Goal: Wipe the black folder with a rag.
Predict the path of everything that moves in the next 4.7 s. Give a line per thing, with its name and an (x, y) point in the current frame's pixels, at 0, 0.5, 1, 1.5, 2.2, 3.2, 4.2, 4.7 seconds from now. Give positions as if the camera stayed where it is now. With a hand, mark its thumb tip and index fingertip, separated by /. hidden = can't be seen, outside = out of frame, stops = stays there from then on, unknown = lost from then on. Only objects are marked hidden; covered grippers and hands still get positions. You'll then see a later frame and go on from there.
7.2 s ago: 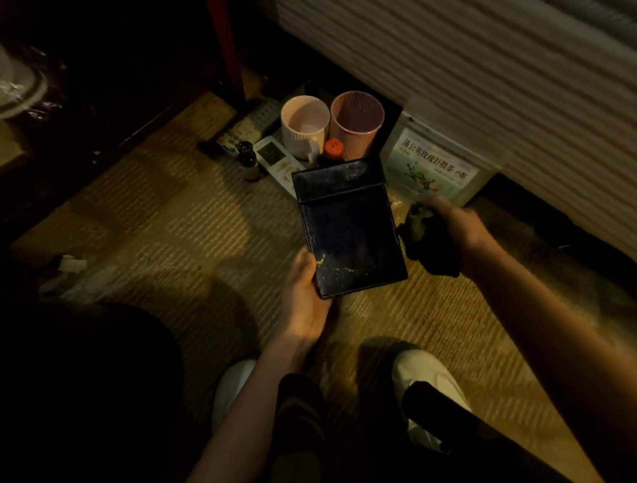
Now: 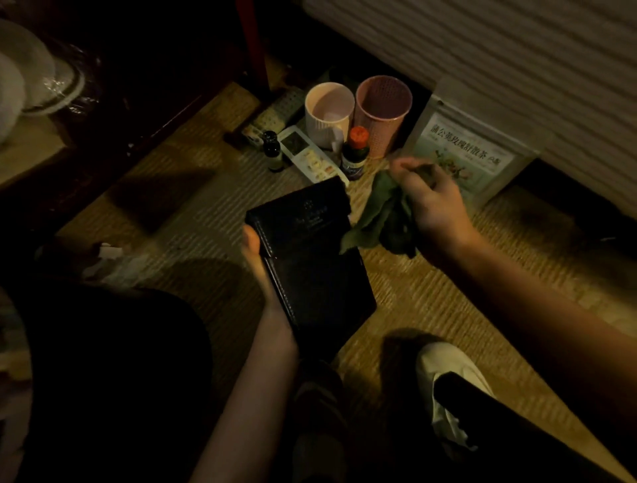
black leather folder: hidden (341, 266) (334, 270) (361, 281) (346, 295) (367, 273) (334, 224) (365, 234)
dark green rag: (386, 217) (368, 256) (415, 251) (399, 225) (331, 222) (384, 303) (365, 274) (433, 190)
right hand: (395, 167)/(395, 171) (338, 195)/(342, 216) (381, 225)/(358, 217) (380, 196)/(395, 195) (301, 224)/(309, 202) (364, 302)/(361, 299) (358, 282)/(350, 259) (418, 191)/(419, 173)

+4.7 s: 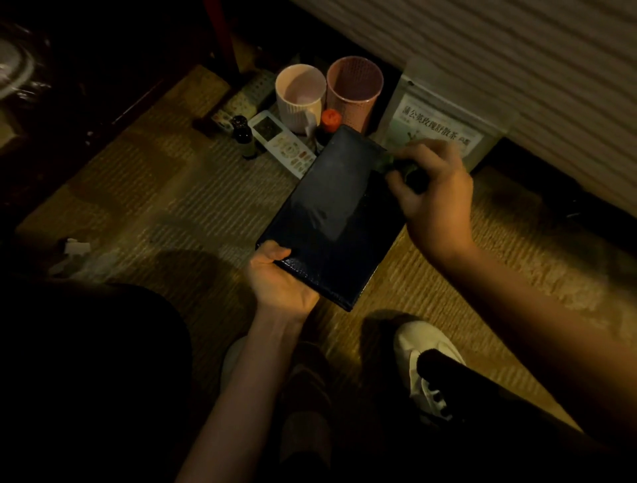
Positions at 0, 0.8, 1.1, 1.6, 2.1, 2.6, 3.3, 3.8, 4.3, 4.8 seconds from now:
black leather folder: (336, 217) (334, 231) (347, 203) (355, 243) (340, 237) (259, 188) (284, 169) outside hidden hidden
dark green rag: (403, 171) (365, 156) (325, 227) (385, 143) (403, 172) (373, 243) (370, 197) (347, 111) hidden hidden
left hand: (297, 245)/(314, 209) (280, 220)/(319, 204) (242, 219)/(301, 207) (316, 259)/(343, 225) (288, 252)/(311, 224) (231, 237)/(239, 207) (197, 176)/(243, 172) (229, 107)/(229, 65) unknown
right hand: (388, 173)/(389, 155) (361, 171)/(343, 138) (300, 276)/(270, 253) (377, 140)/(361, 121) (389, 170)/(373, 147) (376, 222)/(361, 210) (372, 182)/(360, 162) (317, 57)/(322, 66) unknown

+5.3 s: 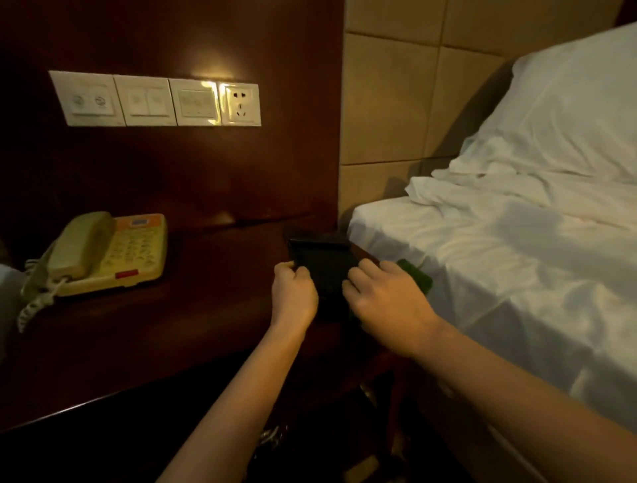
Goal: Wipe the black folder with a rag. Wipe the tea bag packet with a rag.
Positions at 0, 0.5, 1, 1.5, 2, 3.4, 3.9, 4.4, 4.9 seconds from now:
black leather folder: (324, 267) (308, 236) (305, 222) (308, 221) (308, 221) hidden hidden hidden hidden
dark green rag: (414, 277) (376, 233) (360, 222) (352, 270) outside outside outside outside outside
left hand: (299, 263)/(294, 260) (293, 253)/(287, 246) (292, 257)/(285, 242) (313, 237)/(312, 232) (435, 479)/(457, 475) outside outside outside outside
right hand: (365, 311)/(363, 304) (337, 243)/(328, 240) (330, 230)/(321, 226) (356, 275)/(351, 261) outside outside outside outside outside

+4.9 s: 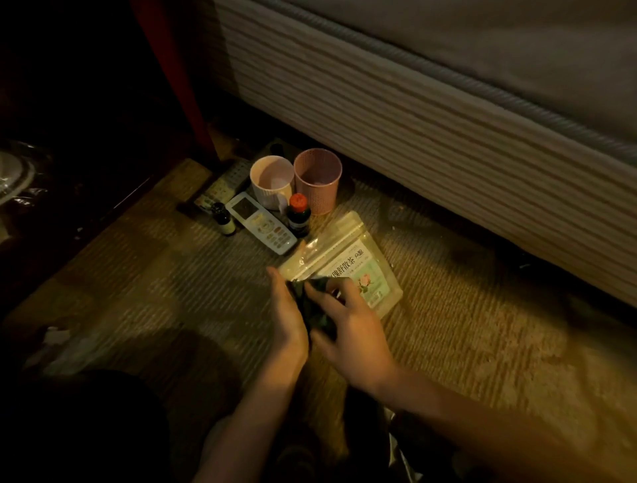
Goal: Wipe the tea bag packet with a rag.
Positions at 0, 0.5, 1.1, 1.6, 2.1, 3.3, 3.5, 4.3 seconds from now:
dark green rag: (317, 304) (361, 249) (372, 250) (342, 300) (335, 262) (353, 322) (351, 283) hidden
tea packet with green label: (343, 274) (334, 281) (331, 281) (333, 280) (332, 278) (331, 262) (336, 242) outside
left hand: (277, 265)/(318, 261) (283, 263)/(307, 252) (288, 263)/(298, 248) (311, 272)/(311, 264) (279, 264)/(304, 254) (332, 281)/(321, 264) (332, 268)/(322, 246) unknown
right hand: (309, 328)/(306, 281) (355, 256)/(358, 225) (374, 255)/(374, 234) (332, 332)/(328, 283) (332, 276)/(324, 242) (341, 324)/(342, 295) (345, 288)/(349, 262) unknown

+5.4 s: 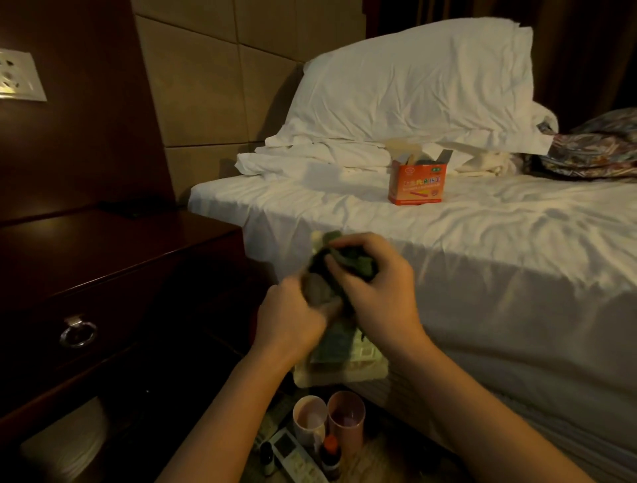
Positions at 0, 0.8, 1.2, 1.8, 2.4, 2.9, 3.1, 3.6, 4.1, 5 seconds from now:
dark green rag: (340, 269) (345, 281) (328, 275) (349, 307) (391, 324) (329, 289) (323, 298) (309, 304) (319, 283) (332, 339)
tea packet with green label: (340, 324) (357, 337) (357, 310) (315, 333) (322, 341) (303, 343) (314, 368) (287, 326) (291, 366) (279, 336)
left hand: (351, 297)/(335, 281) (312, 254)/(340, 280) (301, 261)/(328, 272) (297, 286)/(309, 289) (332, 309)/(322, 311) (310, 296)/(304, 281) (317, 318)/(323, 313) (288, 277)/(298, 278) (299, 278)/(323, 277) (255, 247)/(266, 267)
right hand: (327, 258)/(331, 244) (331, 299)/(347, 227) (321, 291)/(326, 225) (312, 287)/(341, 286) (344, 301)/(325, 292) (310, 291)/(316, 270) (310, 286)/(317, 278) (298, 307)/(301, 296) (304, 271)/(308, 267) (312, 315)/(321, 313)

